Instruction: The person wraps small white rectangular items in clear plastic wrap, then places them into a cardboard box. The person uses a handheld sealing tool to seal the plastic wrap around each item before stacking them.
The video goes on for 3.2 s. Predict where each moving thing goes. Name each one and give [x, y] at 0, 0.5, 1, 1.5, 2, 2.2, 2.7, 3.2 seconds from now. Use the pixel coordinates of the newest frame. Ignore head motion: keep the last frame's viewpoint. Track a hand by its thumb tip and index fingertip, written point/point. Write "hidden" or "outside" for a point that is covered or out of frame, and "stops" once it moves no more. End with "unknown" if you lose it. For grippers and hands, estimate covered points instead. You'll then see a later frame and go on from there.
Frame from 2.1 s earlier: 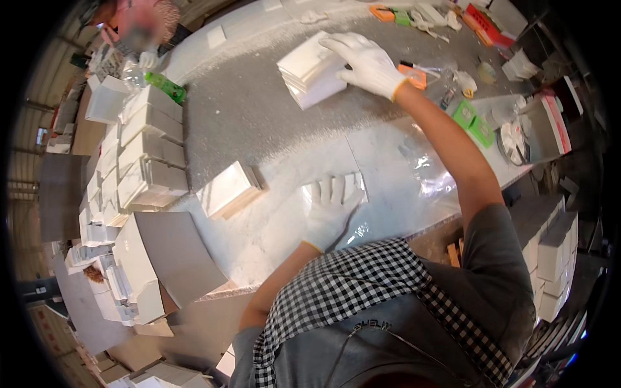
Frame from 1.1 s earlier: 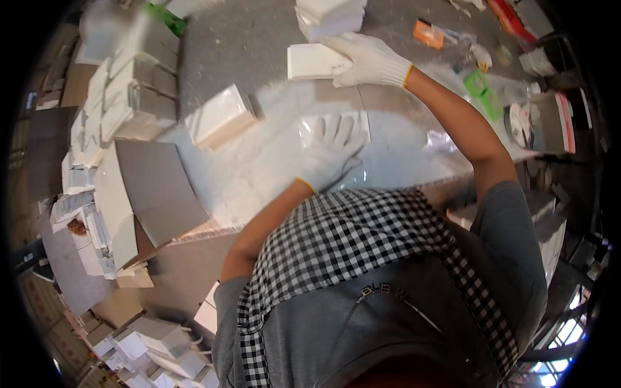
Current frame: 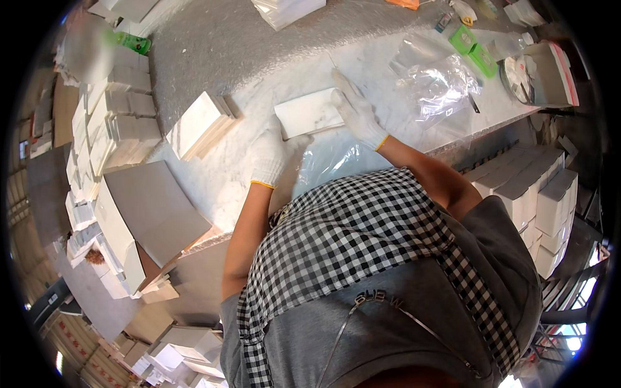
clear plastic wrap sheet: [330, 161] [341, 161] [339, 168] [312, 62] [312, 85] [310, 86] [305, 79] [297, 81]
left hand: [305, 139]/[279, 122] [301, 136]/[278, 127] [290, 144]/[276, 130] [291, 94]/[291, 94] [283, 88]/[287, 92] [284, 85]/[288, 93] [288, 81]/[288, 84] [291, 77]/[294, 87]
right hand: [333, 95]/[335, 72] [352, 156]/[359, 141] [350, 165]/[355, 178] [312, 5]/[305, 11] [328, 75]/[332, 48] [332, 78]/[335, 50] outside outside

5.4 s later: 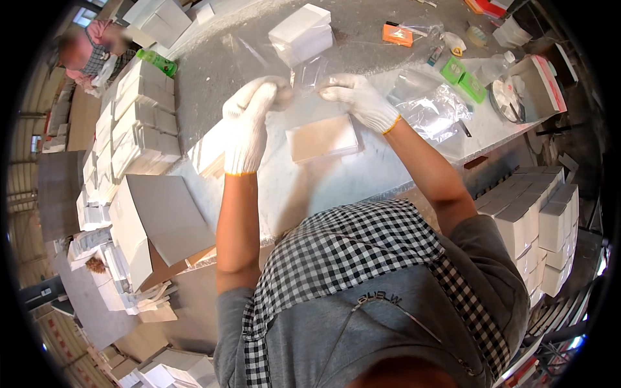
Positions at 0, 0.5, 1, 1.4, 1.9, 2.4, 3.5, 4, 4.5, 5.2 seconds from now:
white marble tile: [299, 22] [299, 22] [299, 22] [291, 20] [292, 28] [310, 100] [324, 140] stops
clear plastic wrap sheet: [309, 85] [332, 171] [334, 169] [335, 163] [340, 166] [336, 167] [328, 141] [315, 112] [321, 133] [323, 130]
left hand: [275, 89]/[283, 84] [328, 212]/[338, 208] [330, 203]/[336, 192] [343, 177]/[341, 190] [341, 190]/[345, 189] [344, 191]/[347, 184] [306, 166]/[309, 158] [288, 93]/[291, 94] [302, 107]/[303, 111] [302, 99]/[307, 107]
right hand: [323, 96]/[313, 89] [373, 184]/[367, 182] [361, 190]/[363, 186] [332, 48]/[310, 26] [316, 28]/[294, 20] [329, 116]/[307, 81] [352, 148]/[323, 112] [330, 86]/[327, 66] [335, 53]/[327, 27] [314, 43]/[302, 22]

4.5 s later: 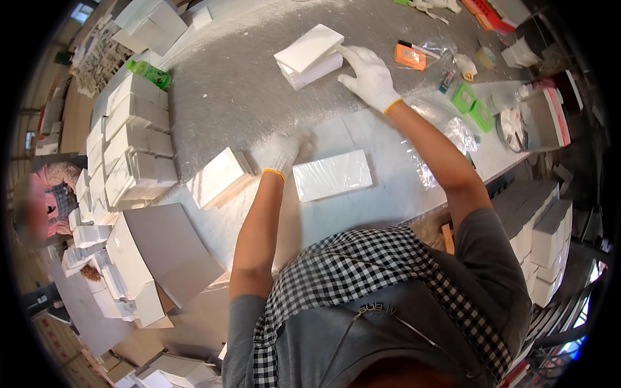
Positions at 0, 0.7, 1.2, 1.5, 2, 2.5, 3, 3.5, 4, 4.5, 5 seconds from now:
white marble tile: [309, 48] [310, 50] [326, 177] [327, 177] [333, 173] [333, 173] [335, 168] [336, 167] [335, 171] [330, 176] [335, 182]
plastic-wrapped stack of white tiles: [333, 178] [333, 178] [333, 178] [333, 178] [333, 178] [333, 178] [335, 173] [336, 172] [335, 174] [330, 179] [335, 191]
clear plastic wrap sheet: [326, 162] [329, 160] [316, 144] [319, 145] [323, 128] [333, 172] [338, 169] [337, 168] [337, 170] [330, 176] [335, 191]
left hand: [308, 133]/[307, 137] [308, 127]/[312, 134] [304, 126]/[309, 132] [304, 124]/[308, 128] [296, 127]/[305, 125] [321, 215]/[317, 200] [320, 197]/[321, 153] [320, 192]/[326, 154] [330, 199]/[318, 151] [314, 176]/[300, 163] [330, 221]/[295, 174]
right hand: [346, 77]/[339, 48] [324, 65]/[311, 40] [340, 192]/[324, 150] [338, 185]/[324, 145] [340, 122]/[332, 114] [367, 186]/[358, 178] [367, 194]/[356, 186] [368, 179]/[364, 165] [371, 156]/[370, 141] [352, 175]/[351, 149] [358, 214]/[359, 155]

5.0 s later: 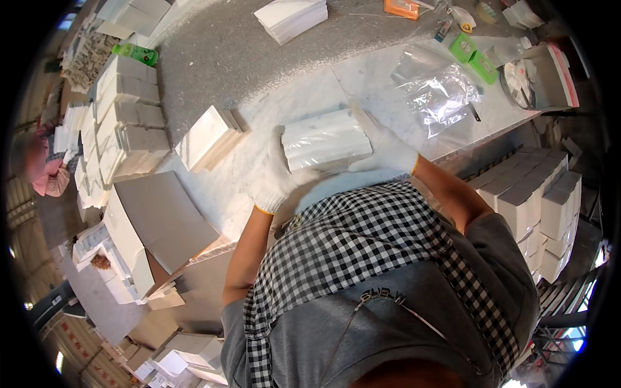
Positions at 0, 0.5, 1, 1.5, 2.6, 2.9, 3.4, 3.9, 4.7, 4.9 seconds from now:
plastic-wrapped stack of white tiles: [327, 141] [325, 147] [325, 146] [297, 157] [277, 149] [250, 220] [197, 279] [177, 240] hidden hidden
clear plastic wrap sheet: [327, 141] [325, 147] [331, 145] [298, 156] [277, 149] [250, 221] [197, 280] [177, 241] hidden hidden
white cardboard box: [158, 228] [158, 228] [158, 228] [158, 228] [158, 228] [158, 228] [158, 228] [169, 202] stops
left hand: [322, 171]/[284, 126] [331, 181]/[297, 132] [341, 172]/[322, 114] [313, 177]/[279, 134] [296, 180]/[249, 154] [276, 245]/[239, 214] [198, 295]/[189, 274] [173, 251]/[170, 235] [155, 210]/[162, 196] [150, 212]/[157, 199]
right hand: [354, 166]/[351, 102] [347, 179]/[356, 109] [350, 167]/[347, 106] [328, 171]/[280, 126] [308, 171]/[276, 133] [272, 229]/[226, 193] [130, 261]/[126, 239] [117, 193]/[113, 173] stops

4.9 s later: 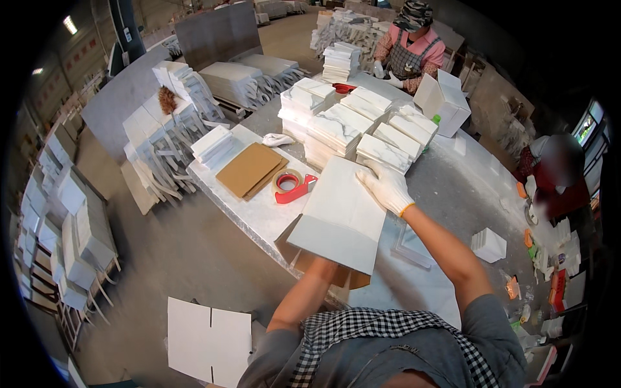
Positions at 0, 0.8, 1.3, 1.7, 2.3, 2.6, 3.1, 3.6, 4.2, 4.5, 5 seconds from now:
white cardboard box: [337, 218] [306, 228] [282, 266] [306, 245] [353, 227] [353, 227] [355, 228] [349, 225] [343, 223] [350, 229] [361, 232]
left hand: [331, 205]/[335, 206] [300, 235]/[304, 233] [289, 262]/[281, 251] [341, 261]/[326, 254] [324, 235]/[311, 214] [299, 209]/[292, 195] [322, 252]/[319, 241] [348, 297]/[358, 273] [346, 283]/[341, 276] [351, 279]/[348, 280] [345, 294]/[342, 280]
right hand: [361, 172]/[366, 163] [378, 204]/[366, 208] [356, 255]/[344, 259] [386, 232]/[367, 230] [415, 239]/[396, 242] [418, 221]/[410, 215] [391, 198]/[383, 185] [400, 200]/[387, 202] [374, 238]/[393, 207] [378, 246]/[392, 216] [384, 245]/[398, 218]

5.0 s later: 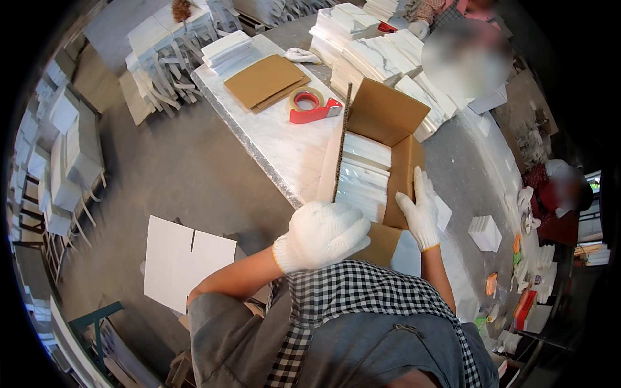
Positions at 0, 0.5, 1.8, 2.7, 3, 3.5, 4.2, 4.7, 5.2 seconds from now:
white cardboard box: [376, 175] [375, 178] [359, 171] [349, 156] [351, 158] [355, 162] [349, 165] [342, 172] [336, 172]
white foam sheet: [226, 48] [226, 48] [239, 22] [384, 163] [372, 168] [363, 169] [362, 176] [359, 179] [362, 188]
left hand: [356, 243]/[359, 226] [260, 115]/[256, 82] [217, 41]/[217, 39] [357, 162]/[357, 148] [347, 173]/[344, 154] [336, 185]/[331, 175] [325, 161]/[305, 111] [330, 165]/[323, 141] [329, 162]/[321, 146]
right hand: [398, 196]/[418, 172] [401, 198]/[420, 174] [396, 192]/[414, 171] [387, 186]/[403, 163] [386, 185]/[402, 162] [390, 186]/[406, 163] [385, 189]/[408, 167] [383, 195]/[391, 167] [385, 200]/[399, 168]

